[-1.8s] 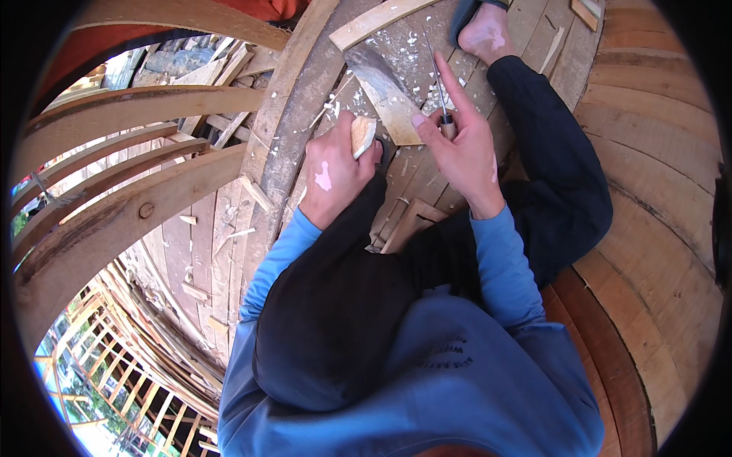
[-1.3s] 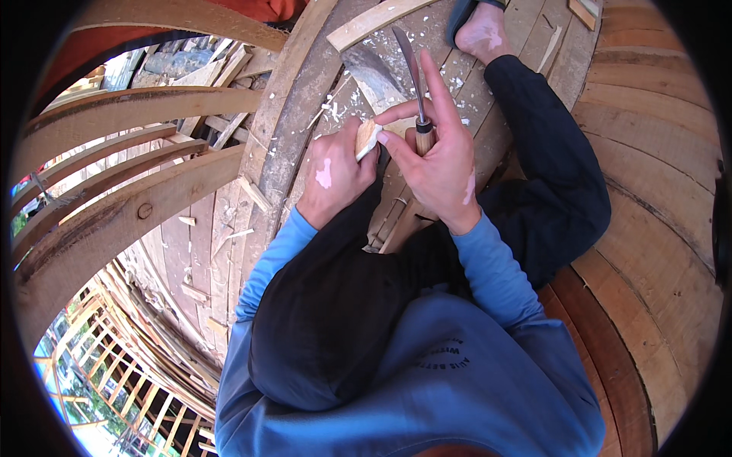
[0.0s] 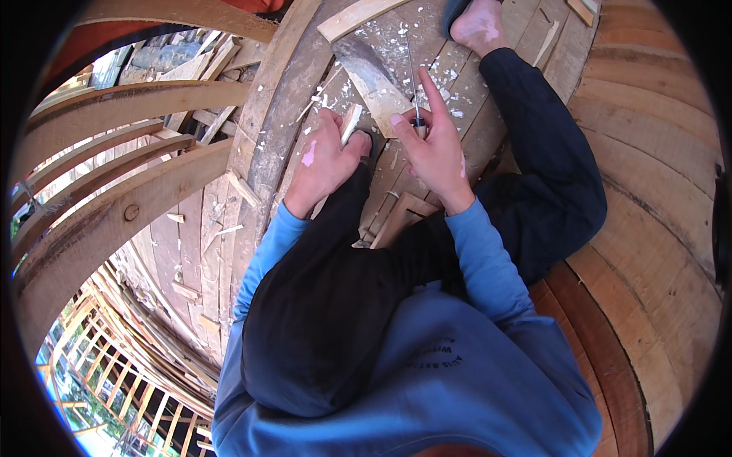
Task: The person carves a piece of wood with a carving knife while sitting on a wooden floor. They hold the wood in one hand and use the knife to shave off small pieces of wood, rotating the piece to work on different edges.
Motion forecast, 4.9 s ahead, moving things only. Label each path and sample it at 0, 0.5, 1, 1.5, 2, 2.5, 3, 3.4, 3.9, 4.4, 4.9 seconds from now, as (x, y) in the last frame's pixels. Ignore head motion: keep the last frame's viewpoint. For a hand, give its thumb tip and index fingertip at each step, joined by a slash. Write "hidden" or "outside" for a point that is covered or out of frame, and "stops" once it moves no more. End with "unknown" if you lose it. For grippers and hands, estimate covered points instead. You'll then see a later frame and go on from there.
carving knife with wooden handle: (417, 112) (430, 123) (424, 130) (387, 124) (379, 131) (397, 87) (375, 125) (375, 80) (367, 120) (365, 127) (379, 80)
small carved wood piece: (348, 128) (345, 134) (345, 134) (346, 128) (345, 133) (360, 128) (343, 126) (338, 115) (324, 124) (330, 124) (329, 135)
left hand: (360, 131)/(342, 127) (363, 126)/(365, 142) (363, 136)/(368, 140) (354, 133)/(346, 120) (349, 135)/(340, 136) (365, 137)/(346, 129) (347, 134)/(331, 129) (357, 140)/(340, 131) (334, 131)/(313, 120) (333, 133)/(317, 120) (345, 143)/(328, 134)
right hand: (398, 125)/(420, 75) (430, 143)/(425, 99) (423, 152)/(411, 105) (410, 153)/(393, 115) (408, 160)/(387, 122) (410, 116)/(396, 84) (398, 155)/(379, 115) (395, 104)/(382, 73) (392, 151)/(374, 109) (392, 162)/(372, 115) (395, 109)/(384, 78)

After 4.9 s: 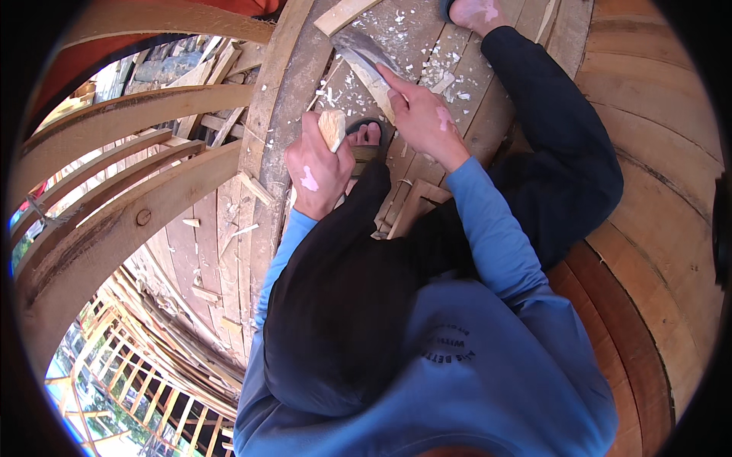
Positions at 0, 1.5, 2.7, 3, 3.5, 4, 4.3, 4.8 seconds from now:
carving knife with wooden handle: (377, 70) (386, 73) (380, 67) (414, 86) (398, 113) (392, 100) (394, 100) (374, 122)
small carved wood piece: (332, 129) (345, 137) (338, 135) (336, 147) (346, 154) (338, 134) stops
right hand: (396, 97)/(382, 68) (404, 93)/(386, 56) (399, 84)/(382, 55) (411, 109)/(403, 65) (391, 143)/(384, 78) (410, 137)/(394, 90) (418, 134)/(397, 89) (411, 154)/(383, 114)

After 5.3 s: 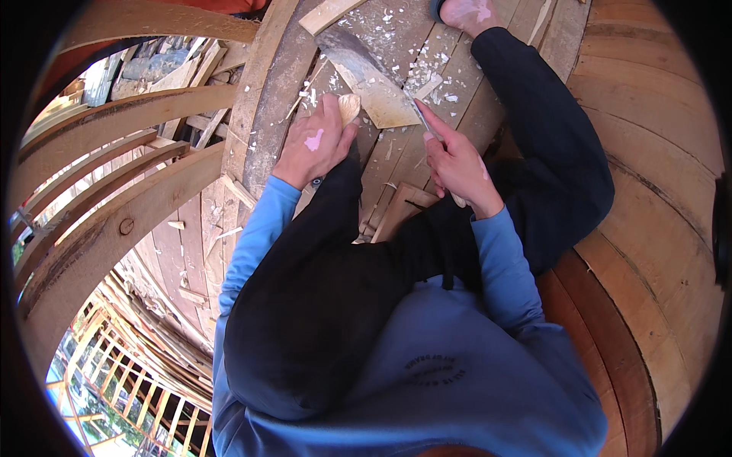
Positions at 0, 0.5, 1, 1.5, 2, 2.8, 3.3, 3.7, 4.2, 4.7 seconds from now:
carving knife with wooden handle: (427, 123) (411, 133) (405, 133) (394, 128) (391, 129) (388, 126) stops
small carved wood piece: (347, 110) (293, 133) (295, 147) (292, 136) (294, 136) (294, 136) (293, 135) (292, 129) stops
left hand: (352, 122)/(332, 108) (371, 120)/(375, 90) (365, 127)/(359, 107) (364, 126)/(359, 106) stops
right hand: (428, 143)/(417, 112) (415, 153)/(409, 130) (412, 158)/(404, 126) (403, 150)/(392, 121) (400, 155)/(391, 125) (399, 156)/(390, 123) (395, 159)/(390, 124) (391, 158)/(389, 125) (375, 158)/(385, 128) (381, 159)/(388, 127)

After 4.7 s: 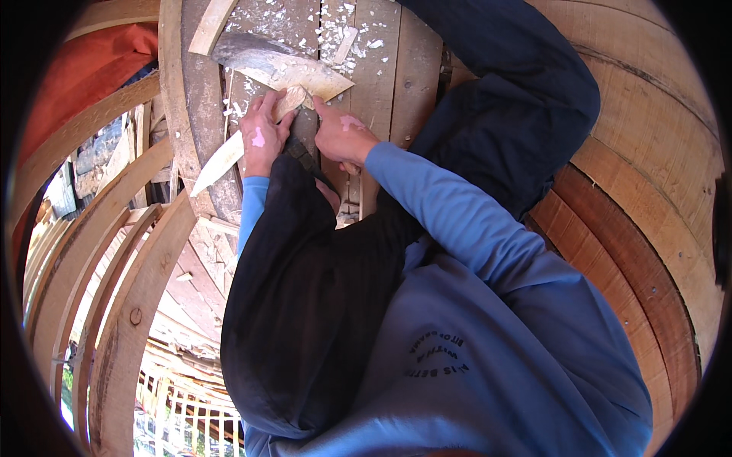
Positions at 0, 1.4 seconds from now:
carving knife with wooden handle: (313, 103) (328, 109)
small carved wood piece: (232, 150) (264, 123)
long narrow wooden plank: (214, 24) outside
left hand: (293, 112)/(283, 91) (230, 16)/(216, 1)

